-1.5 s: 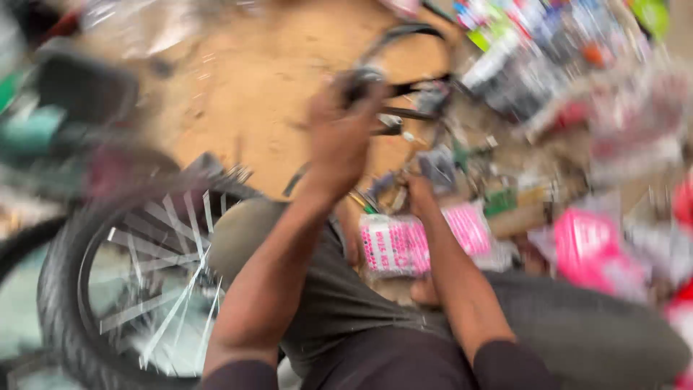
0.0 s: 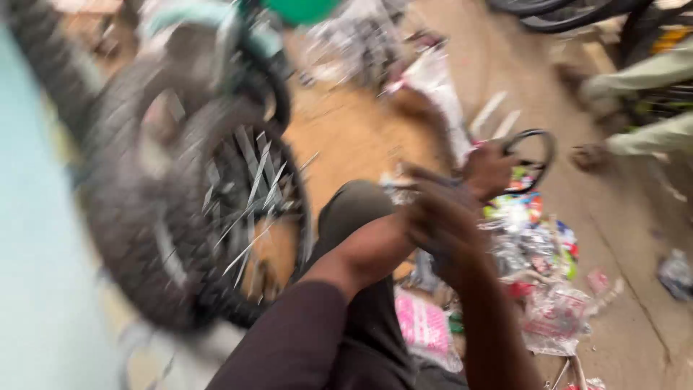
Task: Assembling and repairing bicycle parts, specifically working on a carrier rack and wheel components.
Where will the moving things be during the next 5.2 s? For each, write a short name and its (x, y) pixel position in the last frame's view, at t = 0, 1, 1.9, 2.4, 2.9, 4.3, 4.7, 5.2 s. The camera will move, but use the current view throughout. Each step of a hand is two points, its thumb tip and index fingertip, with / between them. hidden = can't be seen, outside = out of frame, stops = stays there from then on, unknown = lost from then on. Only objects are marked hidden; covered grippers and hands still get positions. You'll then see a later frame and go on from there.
black metal carrier rack: (518, 168) (486, 175) (528, 198) (528, 198) (526, 201) (514, 216) (510, 209) (521, 180)
blue-handled pliers: (444, 200) (490, 249) (516, 250) (520, 250) (518, 250) (484, 245) (490, 244) (485, 259)
left hand: (510, 157)/(505, 159) (488, 163)/(481, 165) (527, 206)/(517, 205) (526, 209)/(514, 208) (525, 219)/(514, 215) (509, 229)/(506, 224) (504, 229)/(502, 225) (500, 244)/(519, 234)
right hand: (421, 224)/(404, 183) (466, 270)/(476, 242) (487, 261)/(492, 241) (488, 264)/(502, 232) (483, 263)/(479, 238) (457, 234)/(454, 230) (461, 250)/(459, 240) (459, 261)/(464, 243)

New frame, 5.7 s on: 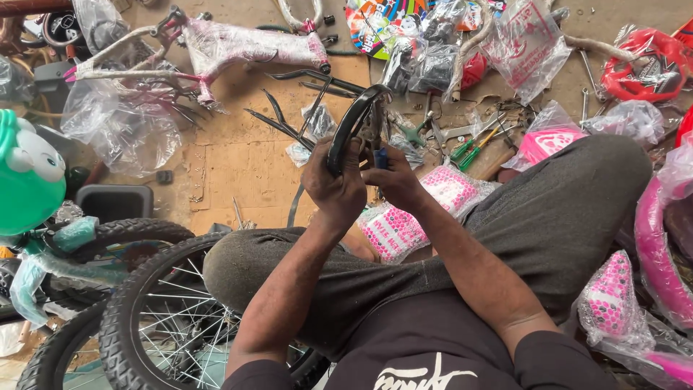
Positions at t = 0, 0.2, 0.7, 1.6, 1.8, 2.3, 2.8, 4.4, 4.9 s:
black metal carrier rack: (330, 108) (329, 108) (339, 112) (300, 137) (281, 161) (259, 215) hidden hidden (225, 225)
blue-handled pliers: (376, 141) (377, 140) (375, 135) (384, 174) (362, 189) (309, 227) stops
left hand: (356, 142)/(351, 141) (354, 142)/(351, 141) (351, 139)/(348, 137) (338, 120)/(328, 117) (361, 148)/(350, 137) (330, 225)/(328, 215) (321, 132)/(322, 130) (346, 82)/(335, 93) (334, 217)/(348, 225)
right hand: (362, 175)/(351, 151) (361, 174)/(358, 160) (353, 161)/(352, 164) (370, 178)/(375, 183) (376, 181)/(375, 174) (516, 191)/(543, 169) outside (476, 259)/(487, 250) (446, 261)/(466, 243)

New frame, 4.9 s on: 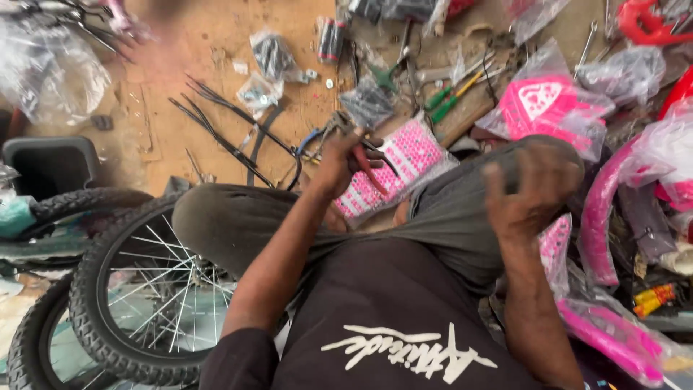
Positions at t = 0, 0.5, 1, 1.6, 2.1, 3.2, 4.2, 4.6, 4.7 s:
pink bubble-wrapped seat pad: (392, 168) (392, 168) (371, 176) (354, 146) (396, 188) (387, 200) (398, 199) stops
red-handled cutters: (363, 157) (361, 112) (342, 88) stops
left hand: (356, 123)/(369, 132) (323, 133)/(304, 113) (321, 113)/(310, 113) (291, 96)/(291, 86) (384, 195)/(361, 148) (378, 200)/(381, 192) (391, 192)/(391, 190) (384, 185)/(388, 187) (389, 185)/(389, 194)
right hand: (480, 170)/(505, 151) (365, 122)/(365, 124) (401, 154)/(418, 144) (373, 228)/(371, 222) (440, 154)/(435, 117) (397, 226)/(381, 219) (410, 237)/(397, 229) (408, 224)/(398, 212) (409, 225)/(402, 219)

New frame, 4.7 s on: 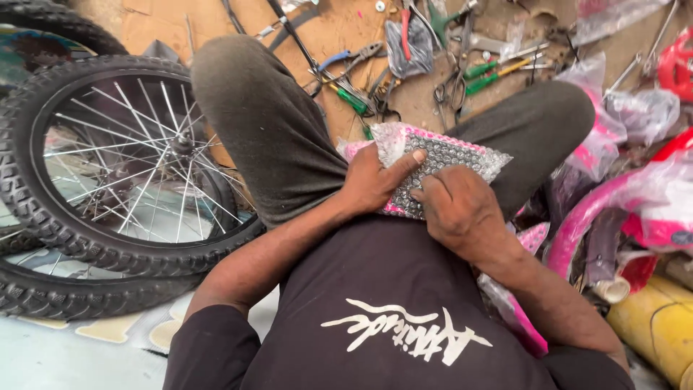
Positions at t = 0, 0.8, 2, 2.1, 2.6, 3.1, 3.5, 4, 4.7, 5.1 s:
pink bubble-wrapped seat pad: (428, 168) (433, 164) (438, 158) (438, 159) (438, 161) (455, 168) (452, 169) (452, 171) stops
left hand: (418, 154)/(406, 164) (426, 146)/(413, 159) (423, 142)/(416, 156) (423, 142)/(419, 152) (423, 146)/(415, 161) (443, 149)/(437, 154) (448, 157)/(424, 174) (450, 157)/(430, 165) (451, 158)/(416, 175) (457, 156)/(438, 162)
right hand: (426, 199)/(424, 190) (431, 193)/(422, 183) (430, 182)/(433, 166) (437, 191)/(425, 178) (433, 187)/(435, 163) (447, 192)/(449, 173) (444, 196)/(453, 175) (449, 191)/(446, 183) (440, 190)/(457, 181) (467, 197)/(452, 184)

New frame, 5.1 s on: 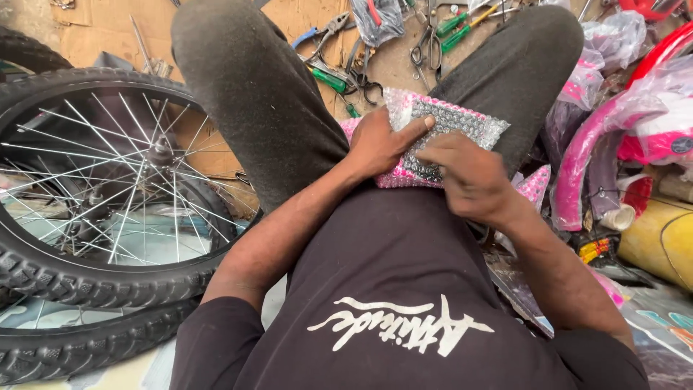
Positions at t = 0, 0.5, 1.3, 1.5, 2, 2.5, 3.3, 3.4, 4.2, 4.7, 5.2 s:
pink bubble-wrapped seat pad: (431, 138) (435, 148) (440, 145) (440, 141) (446, 151) (430, 146) (437, 150) stops
left hand: (429, 123)/(412, 133) (440, 138)/(399, 138) (447, 137)/(402, 115) (448, 133)/(414, 116) (447, 133)/(419, 122) (442, 128)/(415, 123) (432, 124)/(416, 124) stops
right hand: (444, 165)/(425, 155) (428, 170)/(449, 171) (435, 174)/(453, 174) (451, 186)/(449, 176) (431, 239)/(419, 230) (443, 157)/(444, 138) (483, 178)/(477, 164) (466, 177)/(459, 160) (460, 190)/(460, 184) (461, 203)/(446, 193) (451, 175)/(464, 164)

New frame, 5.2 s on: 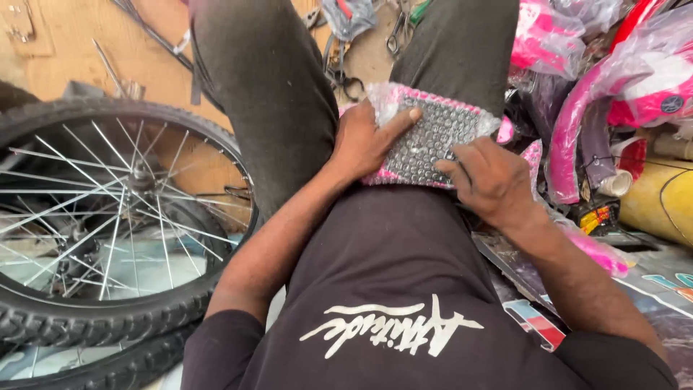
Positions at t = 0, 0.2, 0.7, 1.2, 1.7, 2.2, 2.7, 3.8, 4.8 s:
pink bubble-wrapped seat pad: (424, 138) (426, 138) (422, 109) (371, 50) (364, 78) (368, 77) (379, 78) stops
left hand: (416, 112)/(400, 113) (415, 114)/(402, 117) (395, 100)/(388, 89) (306, 60)/(315, 29) (355, 84)/(346, 65) (362, 87)/(350, 71) (372, 87)/(360, 73) (371, 88)/(359, 72) (374, 96)/(362, 72)
right hand: (444, 163)/(457, 151) (449, 164)/(453, 150) (496, 150)/(499, 137) (427, 93)/(415, 57) (383, 118)/(372, 101) (389, 115)/(387, 115) (381, 127)/(377, 120) (441, 117)/(436, 107) (408, 134)/(410, 130)

